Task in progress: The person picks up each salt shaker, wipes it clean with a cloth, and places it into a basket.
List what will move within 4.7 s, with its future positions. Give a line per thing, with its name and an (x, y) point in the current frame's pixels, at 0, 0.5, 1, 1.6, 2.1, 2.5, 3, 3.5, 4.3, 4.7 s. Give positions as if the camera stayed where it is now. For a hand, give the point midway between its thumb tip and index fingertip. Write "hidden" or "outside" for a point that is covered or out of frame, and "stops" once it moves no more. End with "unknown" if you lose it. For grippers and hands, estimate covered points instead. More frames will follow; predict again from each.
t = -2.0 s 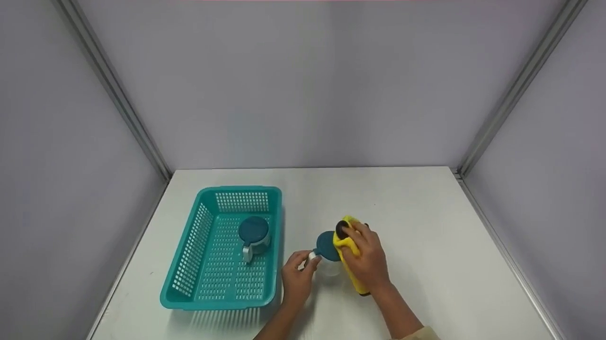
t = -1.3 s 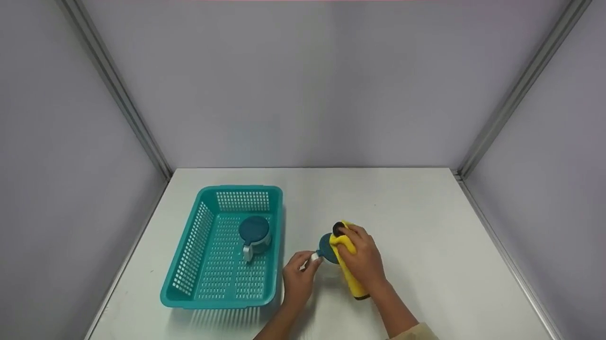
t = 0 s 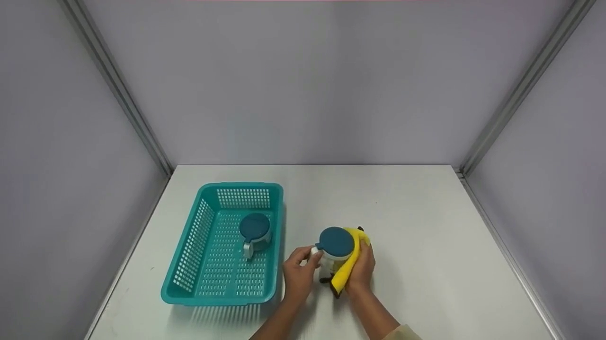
glass salt shaker with teal lid: (335, 248) (334, 245) (329, 237) (329, 236) (328, 236) (329, 242) (330, 246) (334, 248) stops
yellow cloth with dark trim: (349, 261) (346, 257) (342, 250) (335, 255) (336, 257) (343, 258) (350, 257) stops
right hand: (357, 236) (358, 240) (332, 254) (322, 263) (327, 262) (346, 247) (352, 233) stops

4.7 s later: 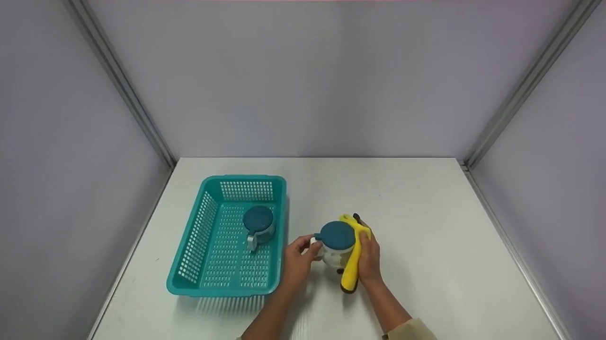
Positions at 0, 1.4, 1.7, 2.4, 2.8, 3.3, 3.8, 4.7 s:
glass salt shaker with teal lid: (336, 244) (340, 248) (336, 246) (341, 242) (342, 241) (341, 240) (339, 240) (332, 230)
yellow cloth with dark trim: (354, 252) (362, 255) (356, 258) (359, 257) (359, 253) (354, 253) (350, 252) (347, 240)
right hand: (359, 227) (355, 223) (356, 228) (362, 233) (368, 229) (365, 230) (363, 233) (336, 242)

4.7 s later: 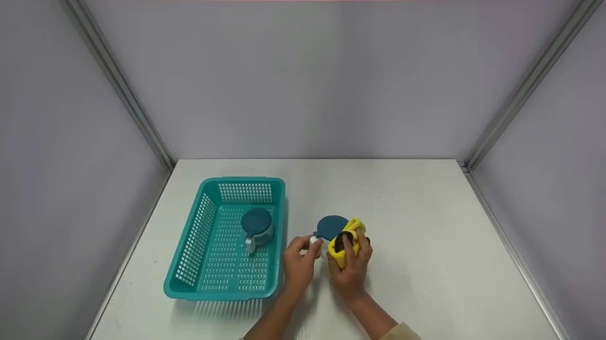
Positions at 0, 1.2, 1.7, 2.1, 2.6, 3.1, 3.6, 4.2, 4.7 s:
yellow cloth with dark trim: (346, 243) (336, 253) (330, 256) (331, 256) (334, 258) (338, 266) (339, 267) (350, 260) (353, 253)
right hand: (335, 245) (327, 251) (316, 258) (317, 259) (316, 255) (312, 263) (317, 266) (352, 238) (370, 223)

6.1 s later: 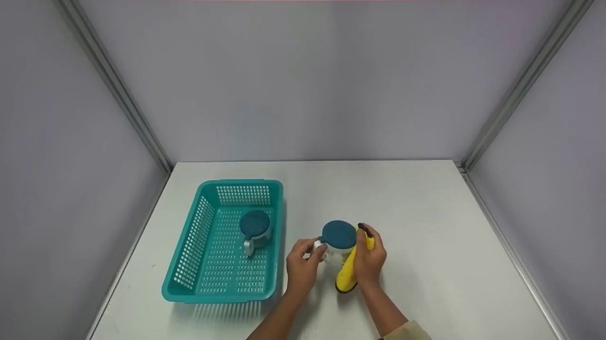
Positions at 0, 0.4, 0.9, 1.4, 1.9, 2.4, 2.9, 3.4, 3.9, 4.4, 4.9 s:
glass salt shaker with teal lid: (338, 243) (337, 243) (340, 246) (341, 249) (345, 255) (340, 253) (337, 255) (333, 259) (329, 263) stops
yellow cloth with dark trim: (351, 260) (356, 258) (359, 258) (364, 256) (371, 259) (364, 255) (358, 261) (352, 265) (350, 262) stops
right hand: (362, 228) (360, 227) (362, 226) (356, 219) (347, 224) (353, 218) (359, 224) (357, 235) (350, 243) (350, 252) (350, 250)

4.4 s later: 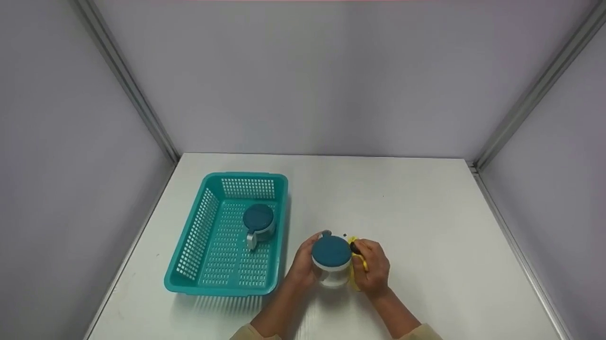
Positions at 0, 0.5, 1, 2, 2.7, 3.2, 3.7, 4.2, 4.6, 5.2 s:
glass salt shaker with teal lid: (331, 260) (331, 259) (331, 258) (335, 256) (340, 255) (341, 246) (341, 245) (352, 245) (360, 247) (356, 249)
yellow cloth with dark trim: (356, 260) (356, 257) (354, 260) (355, 282) (360, 270) (357, 258) (362, 247) (375, 239) (386, 234) (381, 232)
left hand: (325, 233) (329, 232) (330, 232) (335, 229) (338, 229) (325, 222) (321, 222) (333, 226) (340, 236) (337, 246)
right hand: (353, 250) (354, 249) (353, 246) (350, 243) (356, 233) (366, 233) (365, 239) (380, 236) (389, 235) (383, 234)

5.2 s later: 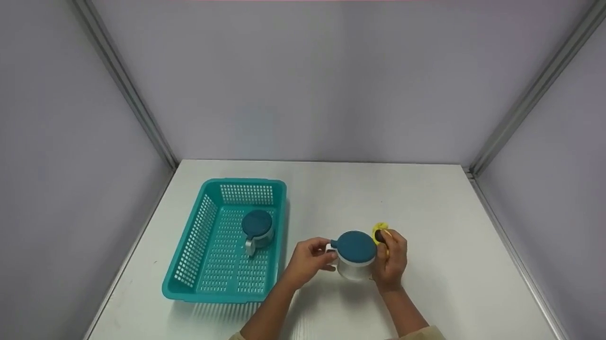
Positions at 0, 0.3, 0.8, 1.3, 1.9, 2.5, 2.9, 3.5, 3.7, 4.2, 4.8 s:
glass salt shaker with teal lid: (355, 254) (352, 254) (347, 246) (341, 243) (339, 241) (340, 244) (336, 249) (334, 259) (336, 253) (342, 251) (343, 251)
yellow cloth with dark trim: (380, 237) (376, 236) (368, 255) (361, 258) (362, 258) (357, 239) (360, 242) (361, 245) (359, 247) (364, 253) (363, 255)
left hand: (336, 251) (332, 250) (327, 246) (321, 243) (321, 243) (324, 247) stops
right hand: (382, 239) (377, 238) (374, 234) (367, 238) (366, 243) (350, 231) (332, 234) (325, 234) (329, 229) (343, 222) (364, 218)

